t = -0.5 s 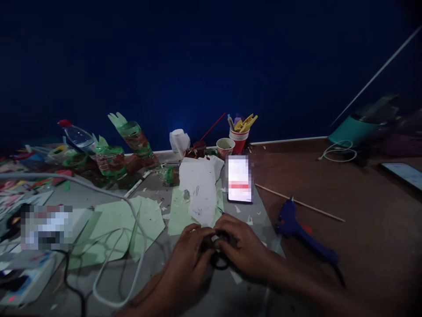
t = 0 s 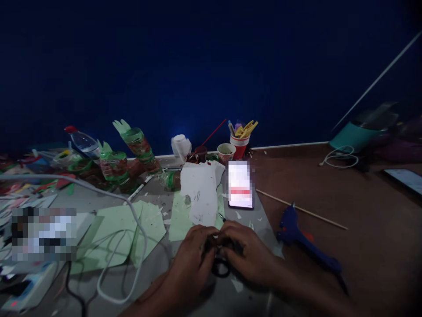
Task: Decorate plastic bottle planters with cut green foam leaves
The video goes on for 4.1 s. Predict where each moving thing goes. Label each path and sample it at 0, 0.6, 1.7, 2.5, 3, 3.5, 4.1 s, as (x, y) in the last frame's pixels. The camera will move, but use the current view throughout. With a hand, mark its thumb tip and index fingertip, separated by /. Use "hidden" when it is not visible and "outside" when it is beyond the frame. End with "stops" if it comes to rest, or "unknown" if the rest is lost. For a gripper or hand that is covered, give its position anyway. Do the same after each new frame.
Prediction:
plastic bottle planter with green and brown bands: (171, 180) (171, 180) (145, 157) (211, 198) (213, 205) (213, 206) (197, 193)
left hand: (209, 247)/(219, 236) (173, 190)/(172, 191) (156, 170)/(132, 155) (209, 210)/(208, 192) (216, 219)/(209, 198) (216, 220)/(207, 199) (192, 202)/(198, 193)
right hand: (225, 249)/(221, 251) (228, 233)/(225, 235) (227, 232)/(224, 235) (234, 230)/(231, 231) (234, 229)/(230, 231) (230, 241)/(222, 241) (231, 222)/(226, 224)

